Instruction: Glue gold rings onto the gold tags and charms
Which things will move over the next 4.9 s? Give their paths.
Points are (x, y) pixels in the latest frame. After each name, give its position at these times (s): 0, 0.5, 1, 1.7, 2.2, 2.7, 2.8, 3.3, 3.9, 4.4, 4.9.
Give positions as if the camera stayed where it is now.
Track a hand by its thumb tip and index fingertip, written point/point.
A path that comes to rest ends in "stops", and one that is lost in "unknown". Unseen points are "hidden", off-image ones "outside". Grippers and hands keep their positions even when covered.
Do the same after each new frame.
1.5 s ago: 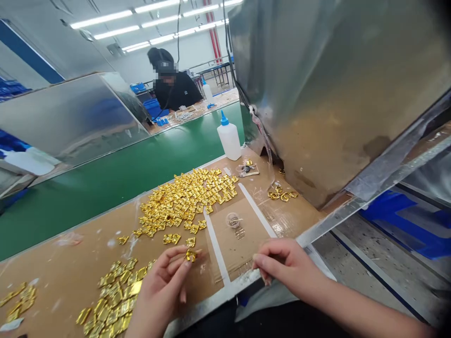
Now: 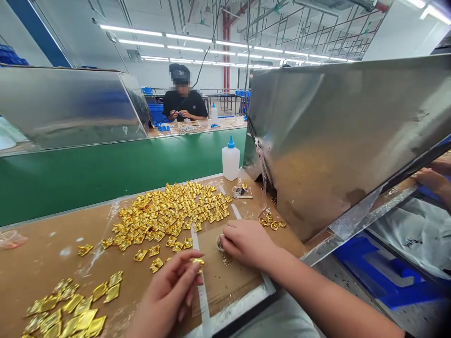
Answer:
gold diamond-shaped tag: (198, 264) (222, 271) (223, 273) (223, 272) (223, 271) (222, 271) (223, 272) (223, 272) (222, 271) (221, 272) (222, 275)
thin glue applicator stick: hidden (232, 247) (234, 261) (229, 238) (233, 261) (232, 264) (232, 263) (231, 261) (231, 239) (228, 242) (228, 242)
small gold ring: hidden hidden hidden hidden hidden hidden hidden hidden hidden (263, 222) (260, 234)
left hand: (199, 263)/(198, 255) (226, 278)/(222, 264) (228, 282)/(223, 267) (228, 280)/(223, 265) (228, 280)/(223, 265) (227, 282)/(223, 266) (227, 282)/(223, 265) (228, 282)/(224, 265) (225, 280)/(221, 266) (223, 280)/(221, 267) (227, 283)/(225, 268)
right hand: (224, 238)/(233, 246) (237, 236)/(247, 249) (234, 255)/(251, 269) (230, 237)/(244, 249) (235, 251)/(251, 262) (233, 257)/(251, 267) (233, 256)/(251, 267) (232, 255)/(250, 267) (232, 237)/(246, 252) (264, 227)/(265, 227) (263, 231)/(265, 240)

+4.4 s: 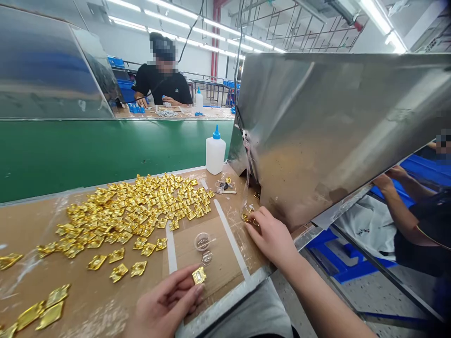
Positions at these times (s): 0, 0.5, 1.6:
small gold ring: (246, 218) (243, 232) (247, 226)
left hand: (201, 284)/(199, 268) (205, 288)/(203, 269) (211, 287)/(207, 268)
right hand: (247, 224)/(247, 223) (247, 229)/(247, 238) (254, 225)/(257, 237)

